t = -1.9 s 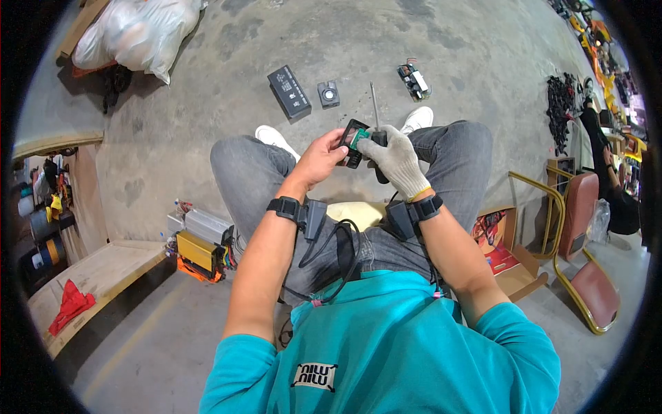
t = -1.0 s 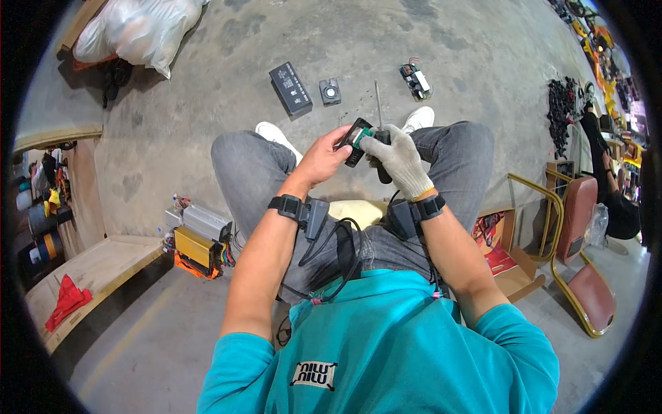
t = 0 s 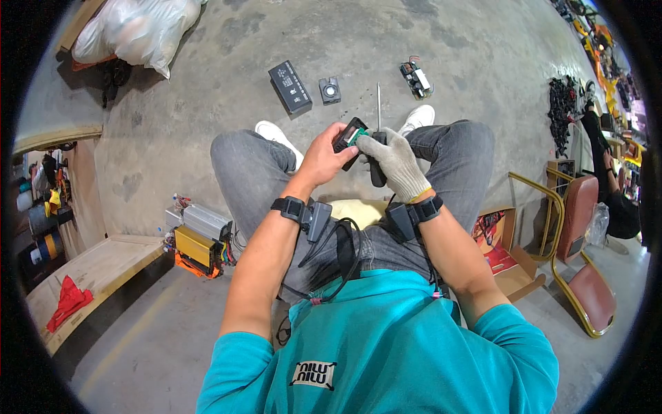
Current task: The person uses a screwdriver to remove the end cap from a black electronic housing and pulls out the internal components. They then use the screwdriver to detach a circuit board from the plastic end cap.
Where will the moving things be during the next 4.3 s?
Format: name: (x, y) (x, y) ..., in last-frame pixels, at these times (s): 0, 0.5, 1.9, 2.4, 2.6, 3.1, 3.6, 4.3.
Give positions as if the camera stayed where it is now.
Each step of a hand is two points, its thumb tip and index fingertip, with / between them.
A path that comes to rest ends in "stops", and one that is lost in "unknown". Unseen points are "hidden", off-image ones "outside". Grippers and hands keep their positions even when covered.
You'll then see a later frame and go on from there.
black-handled screwdriver: (379, 135) (396, 126) (379, 134) stops
left hand: (357, 150)/(352, 136) (349, 140)/(347, 125) (356, 149)/(347, 122) (353, 144)/(345, 129) (352, 145)/(344, 130) (354, 145)/(346, 129) (355, 146)/(346, 132) (354, 146)/(342, 134)
right hand: (363, 140)/(365, 144) (376, 127)/(382, 128) (363, 139)/(365, 141) (363, 143)/(365, 139) (363, 143)/(366, 140) (366, 139)/(367, 136) stops

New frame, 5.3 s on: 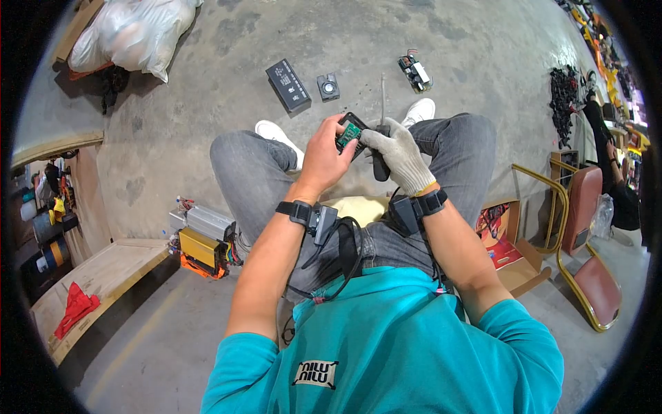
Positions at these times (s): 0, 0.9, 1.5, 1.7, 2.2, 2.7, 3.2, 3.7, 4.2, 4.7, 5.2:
black plastic end cap with green circuit board: (352, 137) (353, 137) (356, 150) (356, 151) (347, 138) stops
black-handled screwdriver: (383, 127) (383, 125) (389, 123) (386, 122) (368, 123) stops
left hand: (355, 143)/(345, 125) (353, 140)/(342, 128) (345, 126)/(353, 129) (341, 121)/(374, 128) (332, 115)/(357, 108) (333, 114)/(354, 105) (337, 115)/(356, 106) (334, 115)/(354, 105) stops
right hand: (367, 133)/(368, 134) (368, 132)/(368, 132) (377, 135)/(377, 133) (373, 134)/(372, 132) (351, 130)/(360, 127) stops

